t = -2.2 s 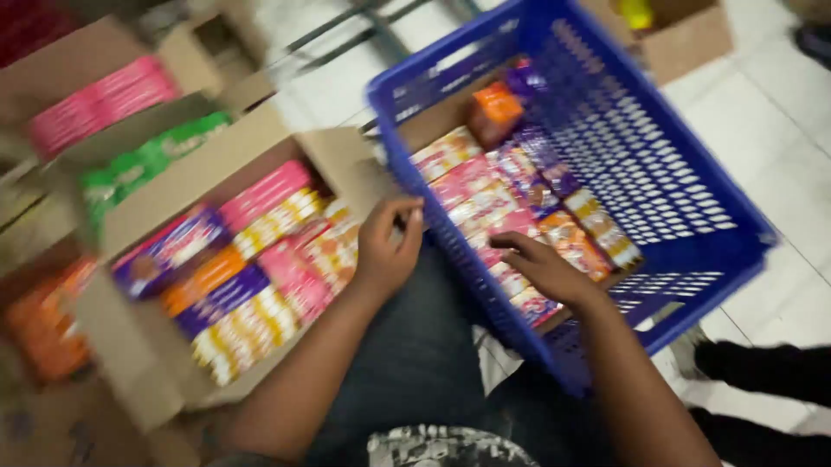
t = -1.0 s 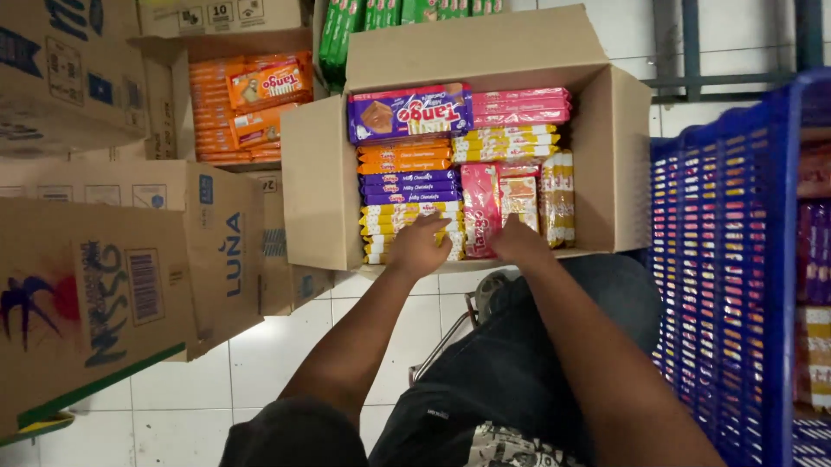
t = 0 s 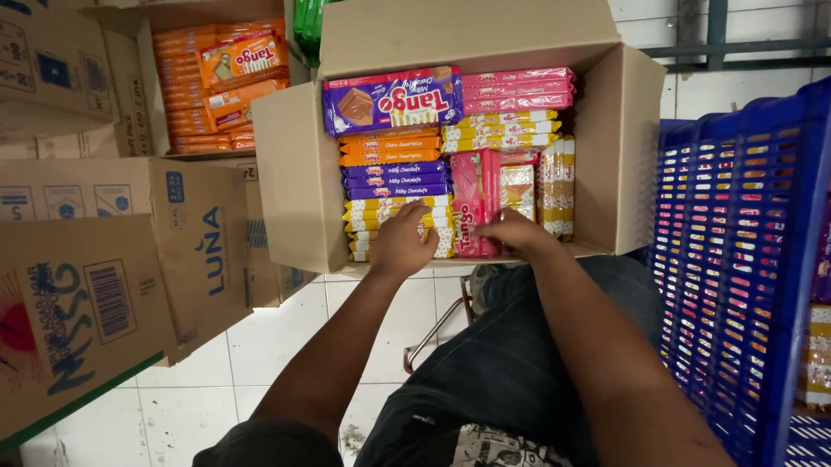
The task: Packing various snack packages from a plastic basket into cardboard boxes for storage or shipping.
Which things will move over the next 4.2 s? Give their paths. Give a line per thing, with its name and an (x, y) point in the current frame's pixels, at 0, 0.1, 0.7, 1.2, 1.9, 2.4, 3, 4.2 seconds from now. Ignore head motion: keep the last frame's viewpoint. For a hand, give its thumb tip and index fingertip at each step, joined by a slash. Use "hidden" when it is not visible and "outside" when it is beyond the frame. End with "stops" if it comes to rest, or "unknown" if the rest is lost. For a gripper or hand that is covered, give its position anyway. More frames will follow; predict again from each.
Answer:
pink Tango wafer packs: (475, 202) (475, 203) (509, 196) (633, 353) outside (699, 355) (697, 352) (668, 348)
left hand: (432, 230)/(429, 210) (432, 229)/(428, 209) (433, 232)/(432, 216) (505, 258)/(510, 240) outside (689, 296)/(678, 275) (712, 307)/(701, 278) (696, 312)/(683, 298)
right hand: (470, 236)/(493, 223) (474, 232)/(497, 220) (522, 204)/(499, 206) (667, 410)/(654, 337) outside (725, 384)/(719, 374) (727, 381)/(726, 346) (709, 368)/(707, 365)

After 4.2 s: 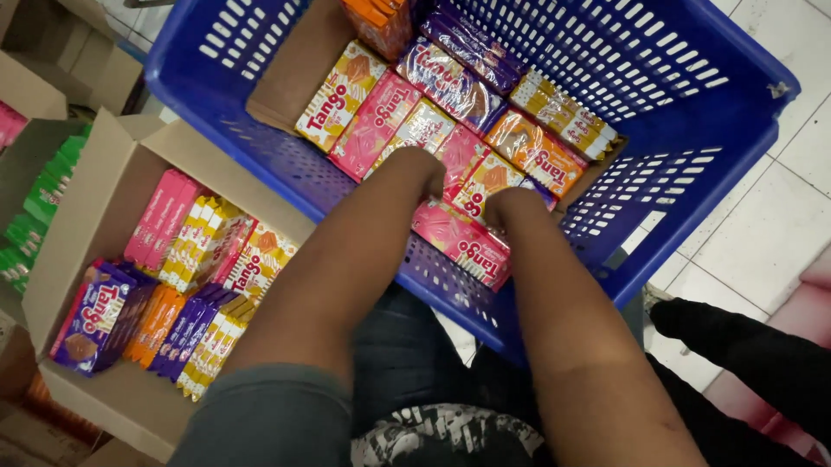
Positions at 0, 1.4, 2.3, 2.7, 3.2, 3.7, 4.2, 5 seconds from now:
purple Tango wafer packs: (99, 315) (99, 315) (170, 348) (214, 355) (455, 244) (415, 89) (371, 164) (389, 185)
left hand: (437, 206)/(426, 204) (187, 341)/(185, 335) (148, 354)/(156, 344) (143, 363)/(165, 322) (357, 262)/(323, 208) (355, 63)/(361, 60) (361, 128)/(373, 120) (370, 148)/(370, 142)
right hand: (490, 231)/(502, 221) (248, 319)/(235, 317) (211, 291)/(202, 278) (227, 373)/(225, 322) (454, 302)/(494, 220) (416, 151)/(453, 111) (376, 190)/(390, 152) (395, 184)/(398, 163)

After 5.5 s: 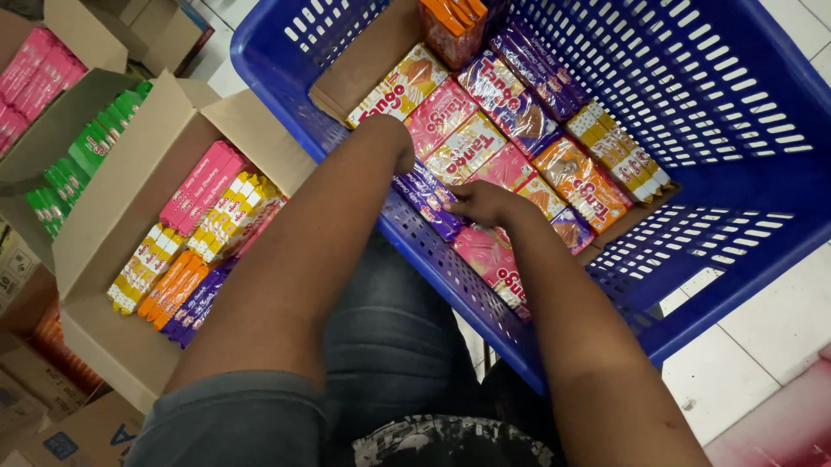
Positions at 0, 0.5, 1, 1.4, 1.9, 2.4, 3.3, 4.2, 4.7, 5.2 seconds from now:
yellow and white Tango wafer packs: (235, 349) (235, 349) (235, 349) (235, 349) (235, 349) (235, 349) (235, 349) (247, 338) (248, 321) (265, 302)
left hand: (397, 167)/(395, 155) (400, 169)/(393, 155) (407, 150)/(414, 121) (408, 155)/(417, 141) (404, 173)/(403, 162) (409, 169)/(410, 156) (260, 331)/(269, 326) (235, 332)/(212, 351) (269, 327)/(251, 294) (295, 300)/(270, 262)
right hand: (442, 205)/(446, 190) (449, 210)/(450, 193) (437, 223)/(450, 172) (452, 191)/(446, 165) (461, 194)/(447, 175) (460, 199)/(455, 180) (269, 343)/(253, 337) (276, 300)/(270, 302) (258, 289)/(252, 294) (257, 283)/(249, 288)

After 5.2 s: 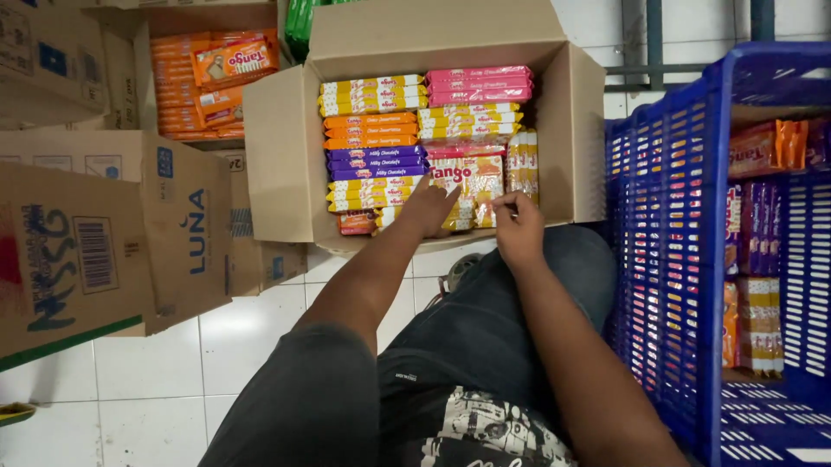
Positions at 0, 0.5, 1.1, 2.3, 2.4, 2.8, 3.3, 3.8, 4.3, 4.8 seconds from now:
yellow and white Tango wafer packs: (422, 211) (470, 184) (562, 274) (815, 194) (771, 179) (741, 153) (716, 151) stops
left hand: (446, 231)/(457, 188) (463, 218)/(446, 168) (537, 238)/(484, 174) (759, 156)/(746, 148) (708, 146)/(694, 131) (678, 175)/(688, 156) (656, 185)/(648, 179) (647, 183)/(638, 173) (642, 191)/(635, 181) (818, 227)/outside
right hand: (501, 204)/(494, 203) (514, 202)/(522, 188) (586, 297)/(582, 270) outside (804, 202)/(809, 203) (746, 159)/(752, 156) (704, 171)/(707, 181) (685, 192)/(685, 176) (658, 194)/(660, 190) (731, 242)/(733, 224)

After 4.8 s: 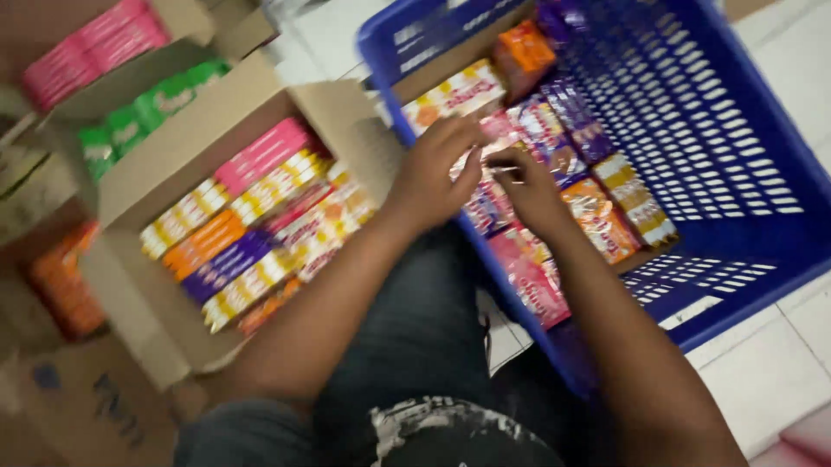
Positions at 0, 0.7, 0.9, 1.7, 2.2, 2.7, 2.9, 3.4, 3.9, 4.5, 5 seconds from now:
yellow and white Tango wafer packs: (249, 287) (251, 286) (246, 288) (257, 270) (288, 278) (440, 327) (553, 326) (635, 221) (567, 232) (549, 251) (549, 251)
left hand: (478, 150)/(491, 141) (249, 300)/(234, 286) (260, 302)/(236, 282) (251, 306)/(225, 283) (253, 324)/(233, 291) (430, 386)/(393, 312) (523, 393)/(500, 302) (559, 185)/(561, 155) (557, 214)/(558, 189) (525, 224)/(532, 214) (518, 240)/(533, 215)
right hand: (498, 173)/(489, 157) (277, 321)/(268, 314) (287, 302)/(275, 300) (303, 279)/(288, 280) (313, 341)/(318, 284) (442, 426)/(483, 327) (567, 422)/(590, 349) (656, 284)/(667, 222) (574, 266)/(592, 230) (571, 273)/(579, 263) (566, 271)/(574, 257)

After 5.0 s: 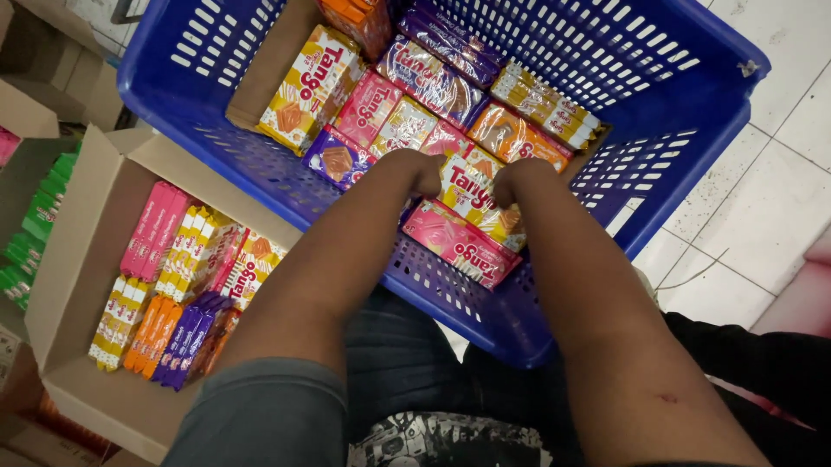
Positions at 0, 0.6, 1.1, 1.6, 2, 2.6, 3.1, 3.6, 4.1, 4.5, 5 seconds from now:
yellow and white Tango wafer packs: (478, 192) (477, 191) (478, 203) (467, 225) stops
purple Tango wafer packs: (190, 340) (190, 340) (190, 340) (190, 340) (190, 340) (190, 338) (214, 324) (152, 352) (281, 372) (349, 368) (383, 153)
left hand: (430, 202)/(443, 164) (429, 194)/(438, 175) (446, 156)/(451, 153) (285, 333)/(289, 324) (208, 370)/(197, 366) (205, 373)/(160, 354) (222, 357)/(186, 341) (137, 429)/(138, 392) outside/(212, 366) (287, 377)/(328, 337) (326, 157)/(300, 126)
right hand: (499, 208)/(506, 187) (500, 205)/(510, 191) (454, 166)/(453, 154) (300, 332)/(281, 331) (231, 356)/(217, 352) (220, 344)/(211, 339) (228, 338)/(217, 335) (204, 356)/(202, 338) (272, 420)/(270, 347) (337, 444)/(341, 359) (422, 226)/(429, 156)

